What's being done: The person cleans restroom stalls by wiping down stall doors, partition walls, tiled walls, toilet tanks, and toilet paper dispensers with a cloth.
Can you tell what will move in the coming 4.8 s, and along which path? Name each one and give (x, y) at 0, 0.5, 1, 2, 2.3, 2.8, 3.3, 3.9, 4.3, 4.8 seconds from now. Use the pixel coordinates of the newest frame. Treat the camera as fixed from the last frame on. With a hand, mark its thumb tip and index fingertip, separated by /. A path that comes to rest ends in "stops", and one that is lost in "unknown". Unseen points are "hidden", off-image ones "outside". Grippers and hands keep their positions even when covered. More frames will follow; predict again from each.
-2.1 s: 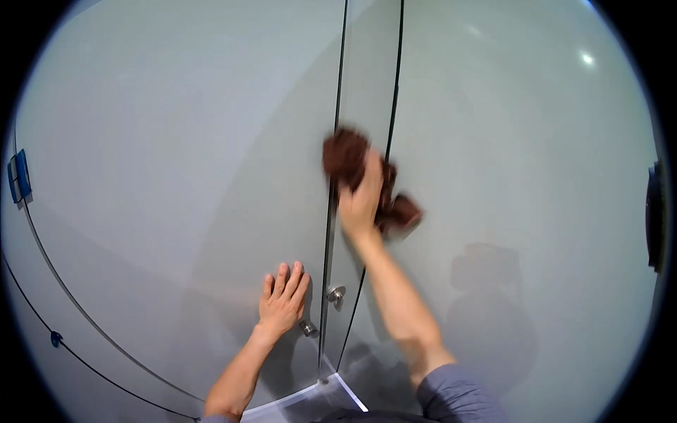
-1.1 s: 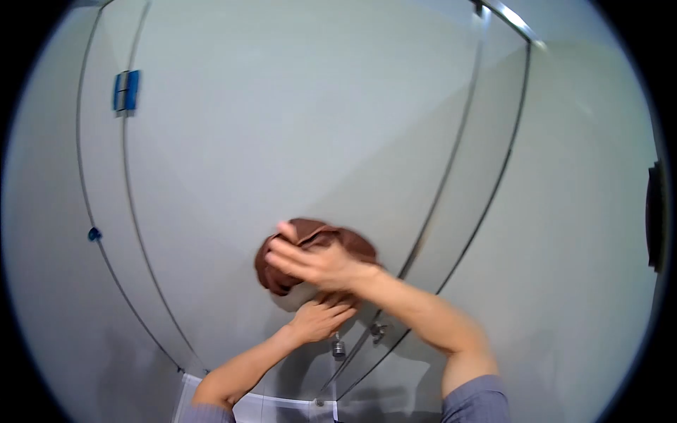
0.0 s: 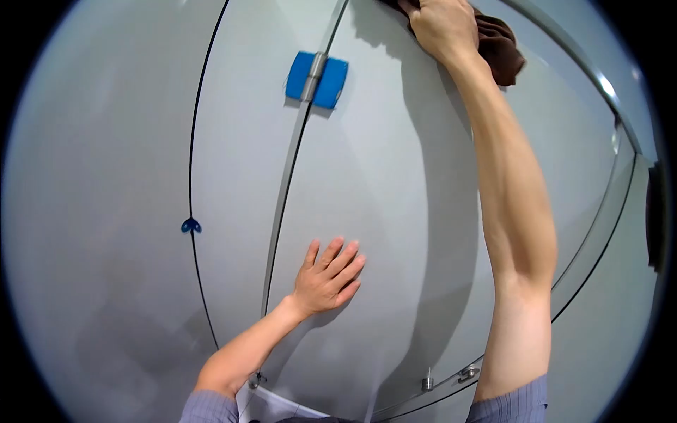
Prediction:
brown cleaning cloth: (490, 40) (339, 357) (521, 183) (405, 326) (398, 340) (426, 392) (445, 396) (348, 384) (384, 407) (316, 382)
left hand: (355, 281)/(363, 256) (297, 372)/(295, 367) (298, 362)/(298, 354) (320, 328)/(329, 321) (365, 315)/(382, 307) (404, 348)/(418, 344) (423, 382)/(439, 379) (419, 388)/(438, 385) (419, 397)/(441, 391) (401, 403)/(425, 396)
right hand: (425, 4)/outside (324, 357)/(311, 345) (476, 130)/(485, 97) (408, 327)/(399, 317) (400, 352)/(420, 342) (434, 391)/(433, 386) (455, 390)/(456, 388) (370, 388)/(366, 390) (393, 406)/(395, 404) (328, 382)/(323, 370)

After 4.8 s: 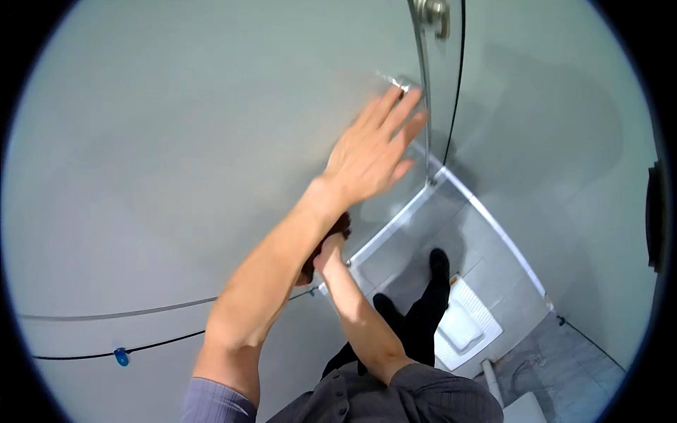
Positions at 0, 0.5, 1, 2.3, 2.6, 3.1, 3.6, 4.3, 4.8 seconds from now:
brown cleaning cloth: (333, 233) outside (79, 304) (46, 352) hidden hidden (54, 339) (153, 353) (171, 347)
left hand: (411, 161)/(423, 116) (271, 230)/(268, 204) (104, 316)/(111, 245) unknown
right hand: (338, 218)/(322, 213) outside (90, 306)/(44, 273) (54, 320)/(37, 325) unknown

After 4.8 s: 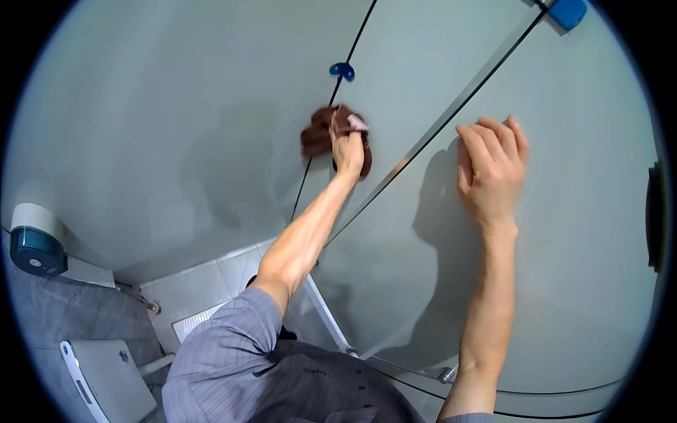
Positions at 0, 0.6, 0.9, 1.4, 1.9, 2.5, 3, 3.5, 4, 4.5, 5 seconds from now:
brown cleaning cloth: (333, 135) (333, 207) (325, 81) outside hidden hidden (181, 108) hidden hidden hidden hidden
left hand: (354, 118)/(336, 109) (324, 177)/(329, 176) (318, 60)/(336, 63) outside unknown
right hand: (468, 141)/(463, 132) (471, 141)/(467, 126) (405, 115)/(430, 70) outside unknown

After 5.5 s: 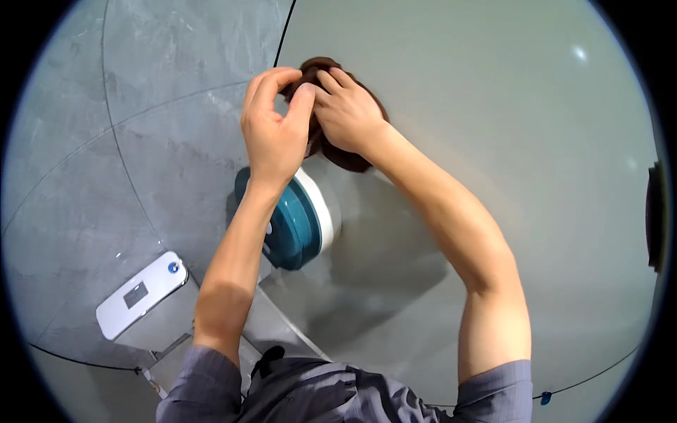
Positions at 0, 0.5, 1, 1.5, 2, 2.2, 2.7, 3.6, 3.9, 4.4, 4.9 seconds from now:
brown cleaning cloth: (330, 108) (335, 308) (383, 208) (283, 167) (320, 262) (273, 273) (259, 296) (297, 287) (345, 347) (329, 298) (427, 386)
left hand: (306, 86)/(301, 75) (310, 255)/(302, 240) (288, 291)/(280, 281) (275, 263)/(270, 254) (288, 292)/(291, 290) (254, 290)/(257, 289) (229, 290)/(246, 284) (294, 276)/(296, 276) (337, 338)/(350, 339) (329, 292)/(337, 296) (424, 375)/(430, 378)
right hand: (322, 115)/(326, 108) (342, 326)/(339, 315) (389, 213)/(385, 193) (263, 159)/(262, 156) (322, 263)/(327, 243) (309, 258)/(293, 252) (243, 318)/(243, 294) (345, 413)/(347, 408) outside/(348, 419) outside outside

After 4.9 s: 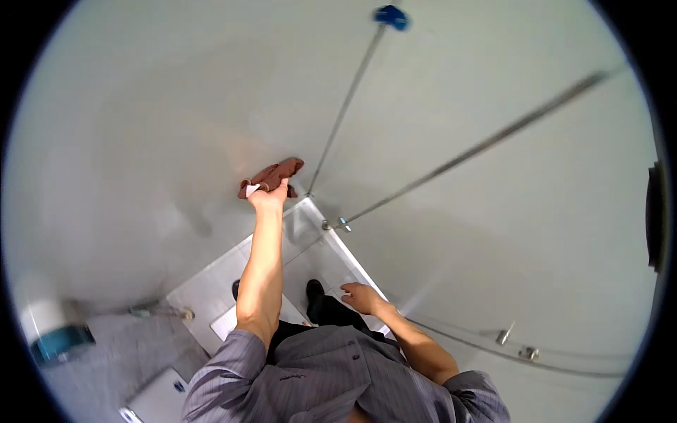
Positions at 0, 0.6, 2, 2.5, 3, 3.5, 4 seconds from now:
brown cleaning cloth: (270, 178) (399, 268) (363, 407) (258, 412) (237, 410) outside outside
gray stall door with metal knob: (508, 249) (508, 249) (544, 268) (480, 364) outside (423, 361) (410, 343)
left hand: (247, 180)/(262, 169) (377, 283)/(378, 279) (489, 354)/(491, 353) (440, 400)/(440, 403) (394, 422)/outside (352, 382)/(354, 375) (313, 376)/(316, 368)
right hand: (343, 298)/(342, 286) (397, 318)/(390, 296) (366, 402)/(372, 402) (265, 409)/(262, 405) (242, 407)/(235, 402) outside outside

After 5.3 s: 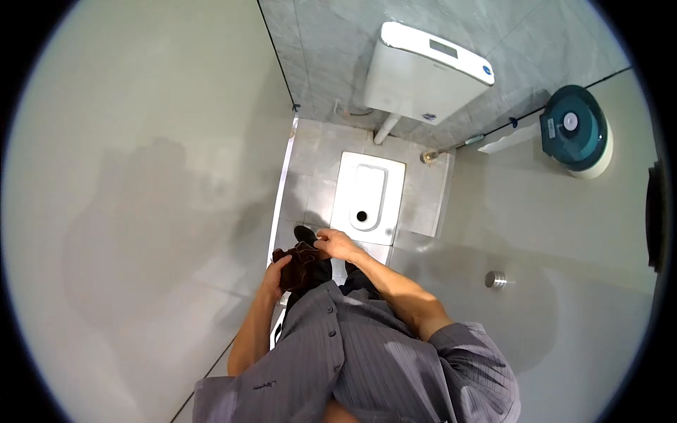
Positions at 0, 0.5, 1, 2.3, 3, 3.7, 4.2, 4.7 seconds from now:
brown cleaning cloth: (300, 266) (330, 295) (319, 336) (354, 393) (454, 402) (545, 396) (547, 359) (567, 362)
gray stall door with metal knob: (518, 328) (518, 328) (509, 333) (455, 325) hidden hidden hidden hidden
gray stall door with metal knob: hidden hidden hidden (550, 398) (550, 398) (561, 396) (572, 345) (579, 353)
left hand: (289, 256)/(295, 254) (320, 288)/(322, 284) (318, 327)/(318, 323) (359, 388)/(360, 384) (453, 402)/(453, 393) (504, 401)/(514, 391) (534, 380)/(544, 377) (522, 375)/(527, 368)
right hand: (313, 244)/(316, 236) (368, 282)/(372, 278) (411, 222)/(414, 214) (366, 388)/(369, 378) (464, 401)/(462, 395) (541, 395)/(549, 398) (546, 361)/(548, 359) (568, 362)/(573, 363)

